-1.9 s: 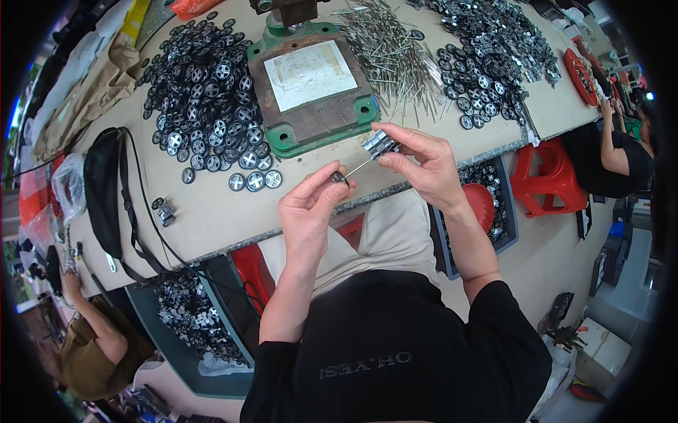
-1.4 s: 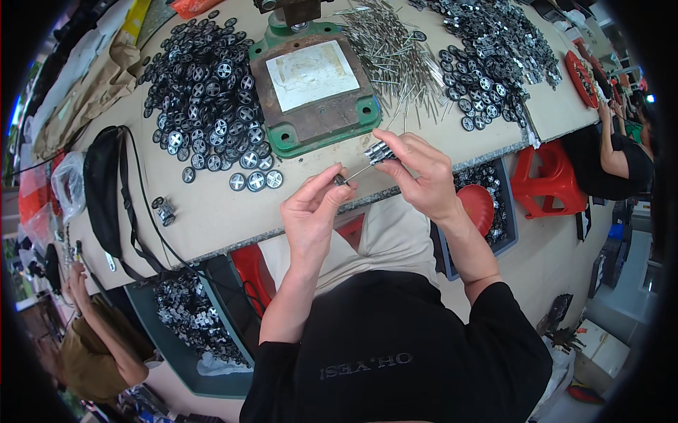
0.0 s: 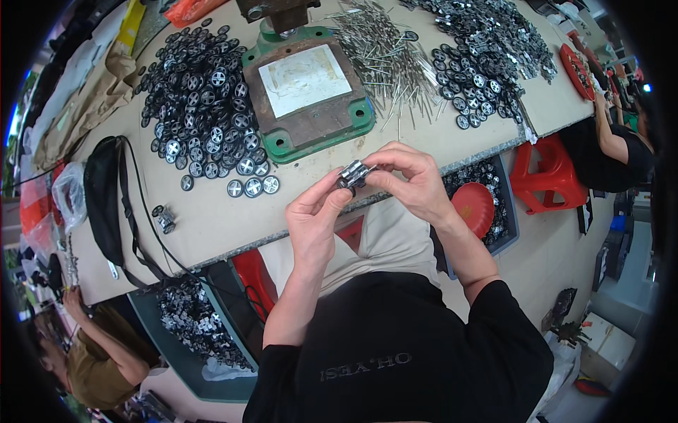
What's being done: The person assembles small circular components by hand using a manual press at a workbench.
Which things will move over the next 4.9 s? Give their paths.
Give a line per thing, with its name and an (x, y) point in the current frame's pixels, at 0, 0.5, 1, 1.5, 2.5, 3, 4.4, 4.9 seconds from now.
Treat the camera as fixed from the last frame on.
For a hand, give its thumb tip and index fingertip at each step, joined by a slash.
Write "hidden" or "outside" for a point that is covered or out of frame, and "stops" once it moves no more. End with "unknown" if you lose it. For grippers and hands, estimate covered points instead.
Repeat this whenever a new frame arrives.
black toy wheel with axle: (344, 184) (340, 189) (342, 192) (348, 190) (344, 195) (346, 189) (296, 78) (302, 76)
gray metal chassis piece: (356, 174) (355, 177) (357, 181) (359, 177) (361, 188) (359, 182) (282, 71) (288, 70)
black and silver toy wheel: (462, 122) (462, 119) (435, 134) (377, 160) (382, 179) (382, 173) (289, 59) (297, 59)
left hand: (345, 191)/(338, 167) (333, 190)/(341, 169) (335, 190)/(343, 171) (344, 189)/(347, 168) (346, 197)/(348, 177) (351, 196)/(346, 172) (290, 79)/(275, 70) (300, 72)/(286, 64)
right hand: (368, 178)/(361, 157) (464, 126)/(468, 120) (432, 140)/(436, 128) (384, 169)/(374, 155) (383, 192)/(373, 165) (373, 185)/(370, 180) unknown

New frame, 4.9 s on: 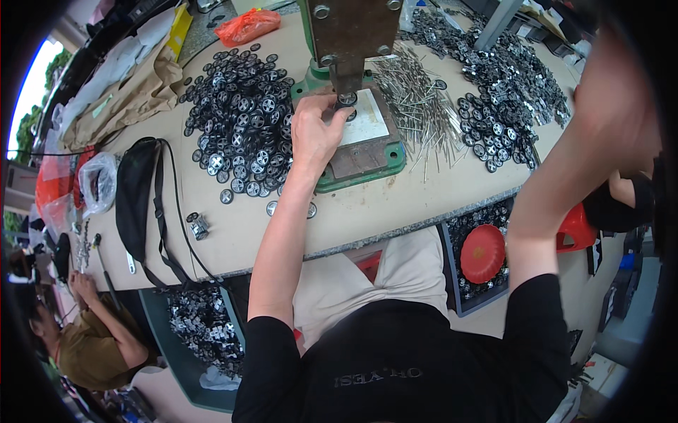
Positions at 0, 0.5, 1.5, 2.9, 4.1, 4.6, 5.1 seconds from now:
black toy wheel with axle: (349, 114) (214, 191) (207, 189) stops
gray metal chassis piece: (338, 108) (206, 185) (200, 185) stops
black and silver toy wheel: (347, 99) (205, 176) (198, 177) stops
handful of gray metal chassis pieces: hidden hidden hidden hidden (493, 56) (473, 70) (458, 89)
left hand: (347, 110)/(334, 101) (220, 186)/(208, 174) (359, 207)/(359, 185) (367, 201)/(376, 183) (356, 207)/(364, 189) (357, 207)/(364, 188) unknown

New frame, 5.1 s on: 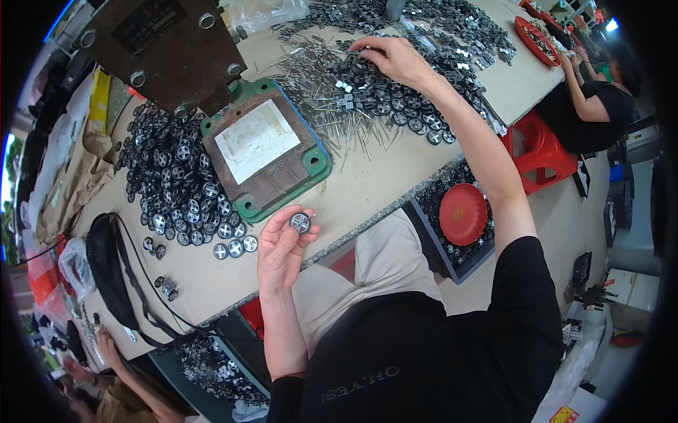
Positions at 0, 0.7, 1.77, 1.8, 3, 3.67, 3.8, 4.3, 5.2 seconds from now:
black and silver toy wheel: hidden hidden (301, 222) (300, 223) (308, 217) (311, 219) (309, 220) (318, 225) (307, 227)
thin steel axle: hidden hidden (314, 214) (313, 215) (326, 206) (324, 207) (323, 210) (329, 213) (318, 217)
gray metal chassis piece: hidden hidden (375, 70) (375, 70) (340, 185) (336, 182) (336, 187) (337, 187) (316, 214)
handful of gray metal chassis pieces: (360, 66) (359, 86) stops
right hand: (363, 56)/(355, 47) (317, 117)/(304, 98) (381, 78)/(383, 71) (383, 76)/(384, 68) (350, 182)/(340, 167) (339, 196)/(331, 165) (340, 200)/(331, 167) (342, 204)/(332, 174) (404, 143)/(405, 135)

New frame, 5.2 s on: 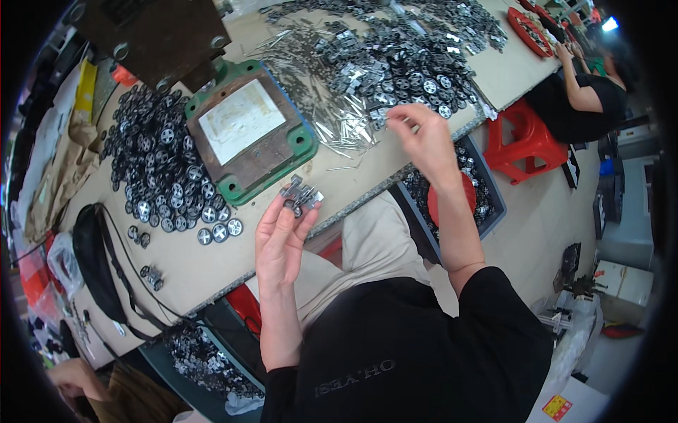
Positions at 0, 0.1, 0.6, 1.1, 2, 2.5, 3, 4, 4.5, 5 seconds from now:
black and silver toy wheel: (292, 208) (295, 209) (299, 212) (298, 212) (295, 213) (295, 213) hidden (233, 116) (236, 116) (137, 249)
thin steel axle: (304, 198) (305, 199) (309, 203) (316, 196) (320, 196) (322, 197) (271, 170) hidden hidden hidden
gray metal chassis piece: (302, 195) (304, 194) (309, 199) (306, 198) (304, 200) (305, 202) (260, 174) (219, 114) (222, 113) (123, 249)
black and silver toy wheel: (422, 118) (423, 117) (417, 121) (326, 180) (324, 190) (327, 193) hidden (225, 100) (230, 101) (125, 241)
left hand: (284, 211)/(290, 187) (286, 211)/(291, 189) (287, 215)/(292, 192) (298, 213)/(299, 192) (300, 217)/(298, 195) (301, 215)/(300, 193) (275, 174)/(267, 155) (236, 112)/(225, 106) (237, 114)/(227, 106) (134, 242)/(122, 238)
right hand: (392, 122)/(393, 115) (423, 116)/(423, 110) (414, 130)/(418, 122) (343, 176)/(337, 166) (342, 196)/(334, 178) (335, 196)/(327, 188) (322, 189)/(310, 160) unknown

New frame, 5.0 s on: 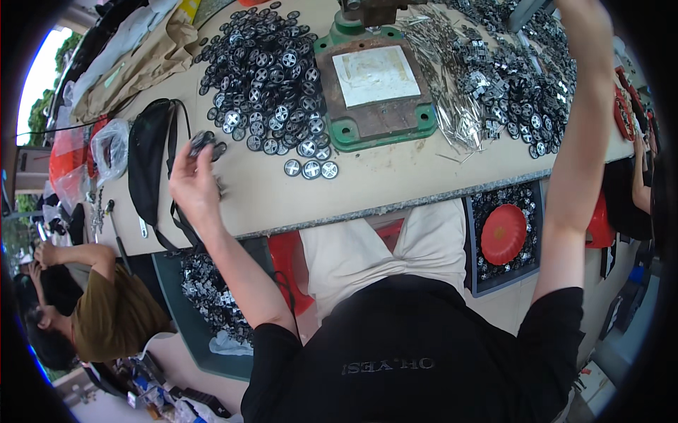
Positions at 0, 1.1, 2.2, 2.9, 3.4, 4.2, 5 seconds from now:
black and silver toy wheel: (217, 151) (217, 173) stops
gray metal chassis piece: (202, 145) (224, 165) stops
black and silver toy wheel: (207, 139) (231, 159) stops
black and silver toy wheel: (292, 167) (385, 171) (399, 171) (405, 170) (406, 172) hidden (408, 174)
thin steel axle: hidden (433, 143) (411, 168) (420, 163) (423, 165) hidden (425, 164)
gray metal chassis piece: hidden hidden hidden (452, 134) (445, 146) (442, 143) (439, 141)
left hand: (210, 146)/(197, 138) (375, 174)/(387, 153) (389, 173)/(399, 156) (397, 172)/(403, 152) (400, 175)/(405, 155) unknown

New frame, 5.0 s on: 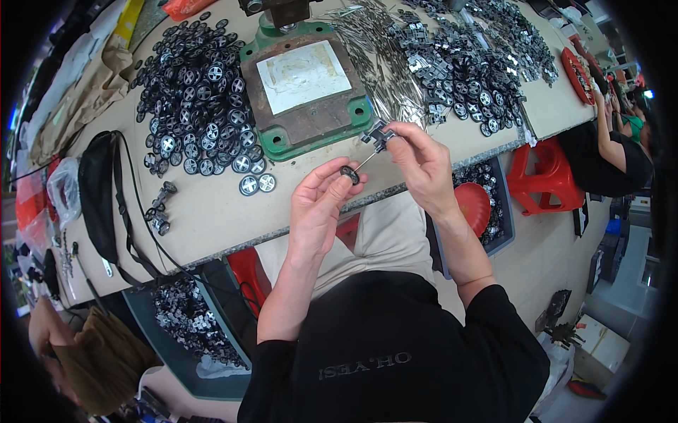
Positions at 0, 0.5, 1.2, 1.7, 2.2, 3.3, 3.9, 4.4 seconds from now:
gray metal chassis piece: (378, 135) (362, 161) (356, 163) (361, 167) (364, 166) (368, 167) (356, 169) (359, 167)
black and silver toy wheel: hidden hidden (466, 106) (449, 140) (436, 148) (388, 154) (384, 162) (382, 163)
left hand: (342, 178)/(346, 160) (345, 178)/(346, 157) (336, 174)/(345, 156) (341, 176)/(350, 160) (344, 176)/(354, 160) (357, 183)/(356, 163) (345, 185)/(343, 163) (349, 184)/(346, 162)
right hand: (394, 137)/(383, 131) (376, 166)/(372, 154) (464, 106)/(465, 99) (447, 148)/(447, 133) (434, 157)/(430, 134) (401, 149)/(383, 148) (392, 172)/(388, 149) (383, 173)/(378, 164)

